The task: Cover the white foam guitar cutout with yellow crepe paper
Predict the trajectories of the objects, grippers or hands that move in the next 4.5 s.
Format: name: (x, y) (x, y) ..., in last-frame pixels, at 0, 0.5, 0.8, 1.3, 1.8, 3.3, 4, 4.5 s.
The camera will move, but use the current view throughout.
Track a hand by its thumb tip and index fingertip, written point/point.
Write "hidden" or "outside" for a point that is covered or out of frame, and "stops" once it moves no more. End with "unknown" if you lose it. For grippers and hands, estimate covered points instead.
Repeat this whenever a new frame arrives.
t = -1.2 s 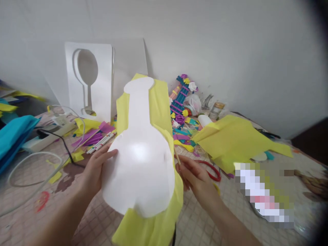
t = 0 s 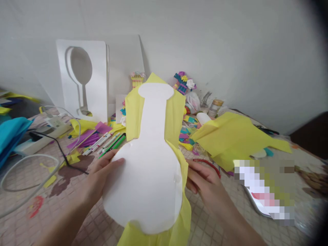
thin wooden stick: hidden hidden hidden (176, 149) hidden (176, 154) (178, 157) (179, 159)
left hand: (126, 159)/(125, 153) (127, 159)/(127, 150) (128, 159)/(128, 149) (127, 157)/(127, 148) (127, 159)/(126, 150) (126, 158)/(125, 149) (122, 157)/(121, 148) (122, 157)/(121, 146)
right hand: (183, 166)/(175, 160) (184, 167)/(175, 161) (183, 170)/(174, 167) (187, 172)/(178, 160) (188, 169)/(179, 157) (186, 177)/(176, 161) (186, 174)/(180, 158) (186, 178)/(178, 163)

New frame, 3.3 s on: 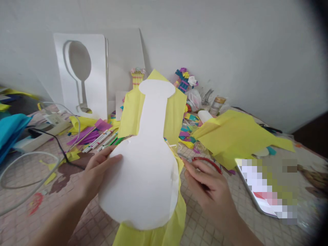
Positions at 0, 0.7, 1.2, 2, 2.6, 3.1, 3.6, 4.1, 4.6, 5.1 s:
white foam guitar cutout with yellow crepe paper attached: (146, 157) (143, 155) (144, 155) (141, 151) (142, 150) (140, 149) (139, 146) (138, 147) (138, 153) (150, 164)
thin wooden stick: (177, 152) (179, 155) (181, 157) (184, 160) (182, 161) (180, 163) (179, 162) (184, 159) (182, 159) hidden
left hand: (126, 156)/(125, 147) (121, 154)/(120, 145) (121, 155)/(121, 144) (120, 153)/(120, 141) (119, 153)/(120, 141) (118, 152)/(118, 142) (114, 151)/(116, 141) (112, 150)/(112, 140) (119, 155)/(116, 147) (128, 159)/(127, 148)
right hand: (188, 175)/(177, 159) (187, 172)/(182, 156) (188, 177)/(179, 161) (187, 168)/(182, 153) (185, 175)/(180, 159) (185, 174)/(181, 157) (185, 175)/(179, 159) (189, 171)/(182, 157) (183, 166)/(183, 176) (184, 179)/(184, 191)

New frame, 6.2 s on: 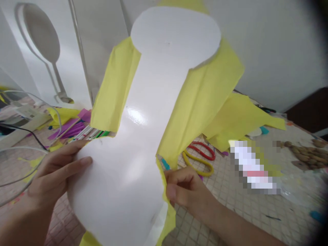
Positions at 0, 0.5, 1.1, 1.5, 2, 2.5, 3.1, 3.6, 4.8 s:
white foam guitar cutout with yellow crepe paper attached: (132, 152) (138, 157) (143, 159) (143, 160) (143, 161) (145, 164) (144, 159) (112, 145) (126, 150)
thin wooden stick: hidden hidden hidden hidden hidden hidden hidden (174, 163) (187, 163)
left hand: (98, 159)/(93, 144) (106, 161)/(101, 149) (108, 161)/(105, 149) (106, 163)/(105, 151) (106, 163)/(105, 151) (105, 166)/(108, 151) (102, 168)/(104, 148) (80, 152)/(83, 140) (93, 154)/(99, 143)
right hand: (163, 190)/(171, 205) (168, 184)/(177, 205) (171, 180)/(173, 203) (170, 181)/(174, 206) (177, 175)/(176, 203) (166, 178)/(172, 199) (181, 161)/(178, 184) (183, 148)/(180, 150) (187, 171)/(179, 172)

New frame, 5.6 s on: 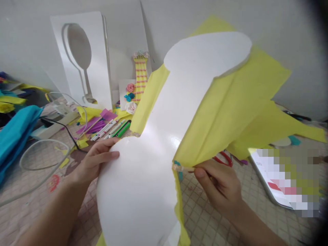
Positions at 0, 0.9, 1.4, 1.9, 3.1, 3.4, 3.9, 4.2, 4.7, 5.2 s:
white foam guitar cutout with yellow crepe paper attached: (152, 157) (149, 158) (152, 161) (152, 158) (148, 153) (148, 152) (142, 150) (143, 151) (143, 151) (149, 152)
thin wooden stick: (189, 169) (186, 172) (184, 180) (185, 177) (181, 170) (179, 175) (185, 170) (183, 169) (180, 177) (214, 173)
right hand: (195, 170)/(192, 180) (192, 172)/(190, 182) (190, 178)/(192, 193) (188, 176)/(191, 191) (185, 171)/(180, 187) (184, 179)/(184, 181) (190, 174)/(185, 179) (186, 170)/(182, 181) (183, 180)/(187, 185) (188, 179)/(187, 180)

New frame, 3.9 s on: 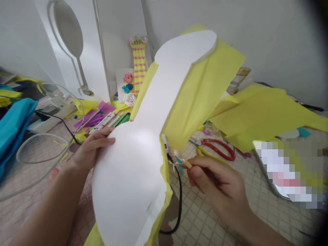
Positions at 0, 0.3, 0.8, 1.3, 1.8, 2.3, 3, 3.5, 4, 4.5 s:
white foam guitar cutout with yellow crepe paper attached: (140, 143) (141, 144) (142, 144) (147, 145) (153, 152) (154, 152) (155, 153) (150, 148) (141, 141) (142, 141)
thin wooden stick: (186, 163) (184, 162) (180, 171) (217, 167) (208, 176) (203, 156) (188, 164) (210, 163) (183, 164) (181, 158)
left hand: (115, 141)/(123, 131) (115, 141)/(123, 130) (116, 140)/(123, 130) (119, 143)/(125, 133) (127, 147)/(131, 138) (128, 147)/(133, 139) (129, 148)/(133, 140) (123, 144)/(129, 132) (120, 139)/(126, 130) (130, 140)/(131, 132)
right hand: (191, 169)/(185, 173) (187, 163)/(182, 175) (183, 174)/(187, 179) (188, 174)/(188, 175) (184, 172)/(181, 173) (190, 163)/(190, 172) (183, 167)/(179, 168) (194, 166)/(191, 181) (187, 174)/(174, 163) (188, 170)/(175, 161)

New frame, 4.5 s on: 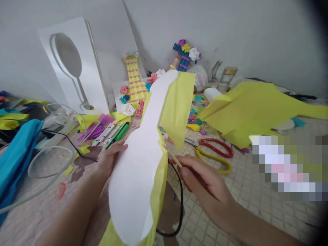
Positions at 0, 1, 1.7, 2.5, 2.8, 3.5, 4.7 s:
white foam guitar cutout with yellow crepe paper attached: (141, 148) (136, 142) (140, 139) (147, 149) (143, 143) (123, 128) hidden
thin wooden stick: (176, 161) (182, 161) (175, 155) (183, 159) (183, 151) hidden hidden
left hand: (130, 148)/(130, 141) (123, 144)/(125, 137) (124, 142)/(124, 136) (127, 148)/(130, 140) (122, 146)/(124, 139) (107, 138)/(109, 132) unknown
right hand: (183, 171)/(170, 164) (187, 174)/(179, 166) (185, 161)/(181, 165) (173, 163)/(182, 170) (182, 152)/(182, 157) (202, 146)/(202, 145) (186, 138)/(169, 134)

